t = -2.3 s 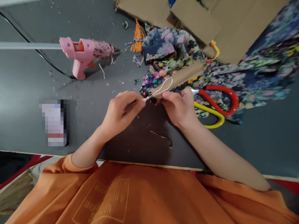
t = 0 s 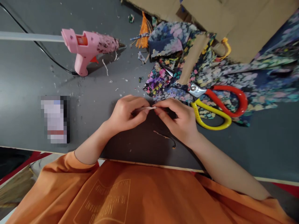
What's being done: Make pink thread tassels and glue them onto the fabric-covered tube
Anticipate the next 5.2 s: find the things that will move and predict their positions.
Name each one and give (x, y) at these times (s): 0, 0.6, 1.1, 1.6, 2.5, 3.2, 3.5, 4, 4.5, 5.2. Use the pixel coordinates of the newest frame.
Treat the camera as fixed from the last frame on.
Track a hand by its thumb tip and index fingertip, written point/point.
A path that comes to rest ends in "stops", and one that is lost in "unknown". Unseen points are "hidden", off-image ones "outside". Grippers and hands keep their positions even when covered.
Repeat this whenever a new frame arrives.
pink thread tassel: (149, 108) (155, 113) (153, 115) (152, 111) (222, 101) (136, 129) stops
single pink thread strand: hidden hidden hidden hidden hidden hidden (153, 107) (152, 99) (143, 105) (153, 107)
left hand: (150, 110)/(148, 110) (153, 112)/(152, 113) (150, 113)/(148, 115) (151, 111)/(151, 110) (145, 109)/(146, 114) (147, 101)/(153, 99) (151, 110)/(152, 99) (141, 99)/(143, 94) (145, 106)/(151, 99) (150, 106)/(149, 107)
right hand: (155, 110)/(153, 111) (155, 112)/(158, 118) (155, 116)/(153, 101) (154, 113)/(155, 113) (212, 87)/(219, 105) (148, 118)/(148, 111) (156, 108)/(152, 105) (168, 100)/(166, 105) (161, 110)/(158, 96) (157, 109)/(156, 110)

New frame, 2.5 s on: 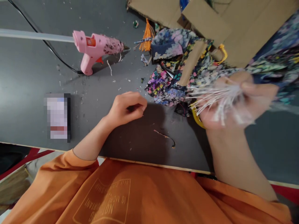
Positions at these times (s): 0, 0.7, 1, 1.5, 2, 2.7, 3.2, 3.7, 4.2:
pink thread tassel: (220, 100) (138, 126) stops
single pink thread strand: hidden hidden (155, 105) (154, 98) (145, 104) (155, 105) (153, 108) stops
left hand: (147, 107)/(148, 112) (149, 99)/(155, 97) (153, 108)/(154, 98) (143, 97)/(146, 93) (146, 104)/(153, 98) (152, 104)/(151, 105) (159, 119)/(156, 108) (151, 107)/(154, 109) (153, 110)/(155, 108)
right hand: (210, 87)/(217, 104) (150, 117)/(150, 110) (157, 106)/(154, 104) (169, 99)/(167, 104) (163, 108)/(160, 94) (158, 108)/(157, 109) (160, 108)/(159, 109) (156, 113)/(156, 107) (158, 110)/(157, 111)

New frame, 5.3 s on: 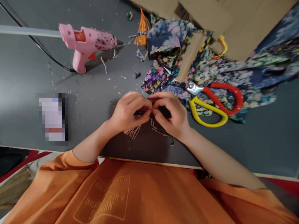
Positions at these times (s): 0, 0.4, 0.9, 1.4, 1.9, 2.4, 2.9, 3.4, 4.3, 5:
single pink thread strand: (152, 110) (151, 111) (151, 108) (152, 109) (154, 110) (152, 109) (153, 109) (153, 106) (147, 106) (153, 105)
left hand: (149, 109)/(149, 111) (148, 110)/(148, 112) (150, 110)/(152, 105) (149, 109)/(149, 110) (151, 109)/(151, 111) (147, 109)/(146, 109) (148, 107)/(147, 109) (156, 113)/(154, 103) (145, 102)/(144, 104) (149, 106)/(149, 106)
right hand: (153, 111)/(153, 111) (153, 110)/(153, 114) (155, 108)/(155, 112) (154, 110)/(153, 110) (155, 110)/(154, 113) (156, 108)/(155, 113) (158, 107)/(156, 112) (159, 106)/(157, 111) (173, 101)/(169, 92) (151, 110)/(150, 106)

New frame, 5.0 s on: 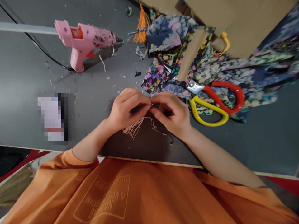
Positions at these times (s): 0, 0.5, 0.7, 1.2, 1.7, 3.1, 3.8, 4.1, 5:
single pink thread strand: (152, 105) (153, 106) (152, 107) (153, 107) (153, 108) (154, 110) (153, 121) (152, 121) (154, 108)
left hand: (148, 105)/(149, 106) (151, 109)/(152, 103) (154, 114)/(149, 108) (149, 108)/(148, 110) (149, 108)/(150, 109) (150, 107)/(150, 108) (149, 109)/(148, 112) (149, 109)/(148, 112) (153, 111)/(152, 109)
right hand: (151, 110)/(150, 105) (155, 107)/(155, 108) (153, 108)/(153, 110) (153, 109)/(152, 108) (155, 109)/(154, 110) (155, 110)/(155, 116) (153, 111)/(157, 122) (153, 112)/(157, 121) (155, 109)/(157, 119)

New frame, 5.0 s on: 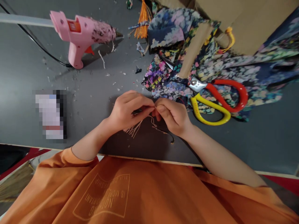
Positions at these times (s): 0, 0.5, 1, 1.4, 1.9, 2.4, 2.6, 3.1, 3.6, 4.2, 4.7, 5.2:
left hand: (154, 109)/(153, 107) (151, 104)/(149, 105) (151, 106)/(149, 108) (153, 109)/(154, 105) (150, 108)/(150, 109) (148, 107)/(148, 109) (151, 108)/(150, 108) (149, 106)/(150, 107) (151, 108)/(151, 106) (151, 108)/(151, 105) (149, 106)/(148, 102) (149, 106)/(151, 105)
right hand: (156, 108)/(158, 117) (158, 105)/(155, 108) (157, 107)/(157, 113) (156, 108)/(156, 115) (154, 108)/(155, 115) (159, 106)/(155, 111) (154, 113)/(151, 101) (156, 107)/(155, 109) (157, 106)/(155, 109) (155, 107)/(155, 110) (155, 107)/(155, 110) (154, 108)/(154, 112)

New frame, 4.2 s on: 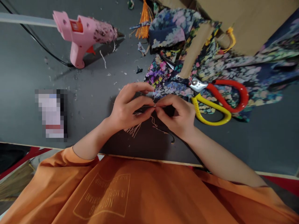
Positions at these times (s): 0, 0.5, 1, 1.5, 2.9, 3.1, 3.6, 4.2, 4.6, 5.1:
pink thread tassel: (134, 129) (134, 129) (134, 129) (134, 129) (134, 129) (134, 129) (134, 129) (134, 129) (134, 129) (135, 123)
single pink thread strand: (154, 106) (153, 105) (154, 105) (154, 107) (156, 109) (156, 108) (155, 104) (150, 95) (145, 91) (139, 80)
left hand: (152, 108)/(152, 105) (149, 106)/(149, 102) (150, 105)/(152, 104) (150, 106)/(150, 103) (151, 103)/(151, 102) (152, 104)/(152, 103) (150, 103)/(151, 103) (133, 83)/(133, 92) (130, 80)/(132, 83) (131, 83)/(134, 75)
right hand: (156, 106)/(156, 109) (156, 107)/(156, 110) (155, 108)/(154, 112) (156, 107)/(156, 111) (161, 105)/(158, 101) (157, 108)/(155, 104) (158, 106)/(157, 108) (162, 102)/(161, 106) (164, 98)/(162, 95) (149, 114)/(149, 116)

